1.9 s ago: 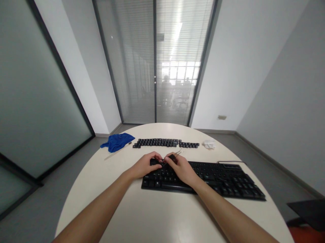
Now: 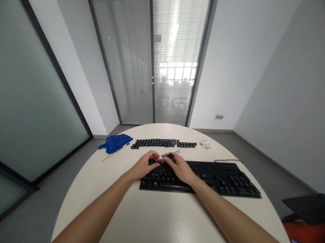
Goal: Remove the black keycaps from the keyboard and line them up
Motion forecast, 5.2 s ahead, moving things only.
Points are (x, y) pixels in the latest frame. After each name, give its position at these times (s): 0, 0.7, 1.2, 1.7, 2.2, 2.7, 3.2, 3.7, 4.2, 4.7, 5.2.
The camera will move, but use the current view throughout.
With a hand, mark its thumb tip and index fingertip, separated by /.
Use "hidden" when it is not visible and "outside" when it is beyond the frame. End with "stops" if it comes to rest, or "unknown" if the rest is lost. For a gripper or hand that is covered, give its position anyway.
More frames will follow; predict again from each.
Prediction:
black keycap: (160, 161) (162, 159) (162, 158) (162, 158) (161, 157) (162, 158) (161, 157) (162, 157) (161, 157) (146, 135) (140, 147)
left hand: (159, 164)/(160, 158) (160, 161)/(162, 158) (162, 160)/(159, 154) (163, 161)/(162, 156) (162, 159)/(161, 156) (162, 159)/(162, 156) (160, 158)/(162, 154) (160, 159)/(162, 154) (160, 159)/(162, 155) (146, 137)/(145, 132) (142, 148)/(143, 146)

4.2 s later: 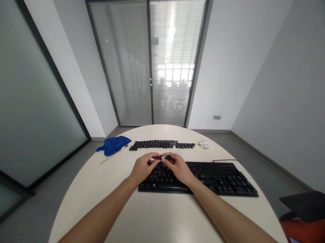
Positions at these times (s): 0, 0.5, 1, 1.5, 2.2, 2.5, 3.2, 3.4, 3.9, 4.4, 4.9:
wire keycap puller with black handle: (169, 158) (168, 159) (168, 159) (168, 159) (167, 160) (167, 162) (164, 165) (165, 162) (172, 154) stops
black keycap: (159, 158) (144, 136) (138, 148) stops
black keycap: hidden hidden hidden hidden hidden hidden hidden (162, 173) (163, 163) stops
left hand: (158, 160)/(160, 156) (144, 138)/(143, 134) (140, 149)/(142, 147) (138, 150)/(139, 147) (137, 150)/(139, 147) (144, 149)/(146, 147) (154, 176)/(158, 167) (156, 176)/(159, 167) (162, 165)/(164, 159) (163, 163)/(167, 160) (166, 166)/(168, 164)
right hand: (162, 160)/(160, 156) (162, 157)/(161, 158) (162, 158)/(161, 160) (162, 158)/(161, 161) (164, 156)/(164, 160) (163, 162)/(163, 164) (160, 170)/(161, 173) (162, 164)/(162, 170) (167, 154)/(165, 157) (170, 152)/(167, 149) (169, 153)/(168, 151)

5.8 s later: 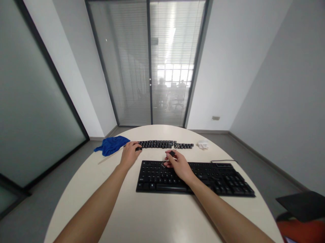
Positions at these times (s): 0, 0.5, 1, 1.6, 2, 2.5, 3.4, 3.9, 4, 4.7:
wire keycap puller with black handle: (172, 155) (171, 155) (167, 160) (163, 167) (166, 163) (173, 154) (173, 153) (174, 152) (174, 152) (172, 154)
black keycap: hidden hidden hidden hidden (163, 174) (164, 163) (165, 162) (167, 162) (166, 158) (143, 148)
left hand: (141, 150)/(142, 148) (140, 150)/(141, 148) (145, 148)/(146, 146) (156, 177)/(160, 164) (156, 177)/(161, 164) (163, 165)/(164, 160) (165, 163)/(167, 162) (167, 164)/(170, 164) (164, 158)/(167, 156) (144, 148)/(145, 147)
right hand: (166, 154)/(166, 153) (166, 154)/(165, 154) (163, 163)/(162, 163) (161, 173)/(161, 174) (162, 166)/(165, 172) (168, 154)/(166, 156) (168, 154)/(166, 153) (169, 154)/(167, 154) (169, 153)/(168, 154) (168, 154)/(166, 157)

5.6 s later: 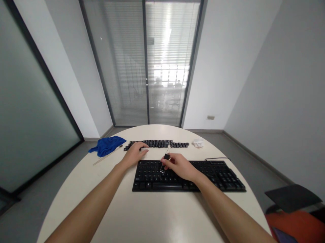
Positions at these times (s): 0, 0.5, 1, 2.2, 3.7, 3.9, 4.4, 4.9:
wire keycap puller with black handle: (167, 158) (164, 167) (167, 161) (173, 149) (174, 151) (174, 151) (174, 151) (173, 157)
black keycap: hidden hidden (165, 174) (166, 160) (144, 143) (143, 147) stops
left hand: (148, 150)/(149, 148) (156, 176)/(160, 163) (159, 179)/(160, 166) (164, 162)/(168, 159) (144, 145)/(145, 142) (142, 149)/(144, 146) stops
right hand: (163, 160)/(162, 164) (163, 172)/(164, 174) (163, 165)/(165, 172) (169, 152)/(165, 150) (169, 151)/(168, 155) (168, 151)/(168, 156) (169, 152)/(167, 155) (169, 161)/(166, 159)

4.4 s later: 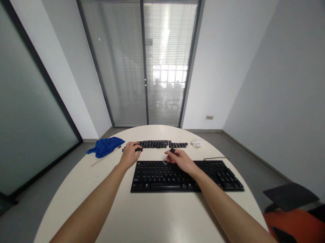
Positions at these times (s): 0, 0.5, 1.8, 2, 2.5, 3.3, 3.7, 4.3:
black keycap: hidden hidden (166, 166) (165, 165) (164, 164) (167, 163) (152, 136) (144, 149)
left hand: (140, 151)/(142, 148) (141, 150)/(142, 148) (162, 169)/(164, 162) (163, 167)/(164, 163) (163, 166)/(166, 162) (166, 165)/(169, 164) (152, 139)/(152, 136) (144, 150)/(146, 148)
right hand: (167, 152)/(166, 156) (167, 162)/(164, 160) (167, 159)/(165, 160) (166, 159)/(163, 160) (165, 158)/(162, 158) (166, 155)/(165, 157) stops

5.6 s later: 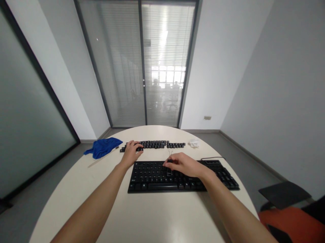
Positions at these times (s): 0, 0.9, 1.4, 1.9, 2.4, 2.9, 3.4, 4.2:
wire keycap puller with black handle: (170, 162) (167, 165) (165, 162) (170, 159) (172, 156) stops
black keycap: hidden hidden hidden (167, 171) (165, 166) (165, 166) (165, 165) (155, 134)
left hand: (141, 151)/(143, 147) (161, 168)/(164, 161) (158, 166)/(162, 161) (160, 168)/(164, 163) (163, 168)/(164, 163) (164, 168)/(164, 165) (164, 168)/(167, 166) (155, 137)/(156, 134)
right hand: (166, 165)/(165, 167) (164, 170)/(167, 172) (163, 166)/(165, 170) (166, 163)/(167, 169) (167, 157)/(164, 158) (167, 157)/(164, 157) (167, 157)/(164, 156) (166, 157)/(164, 159)

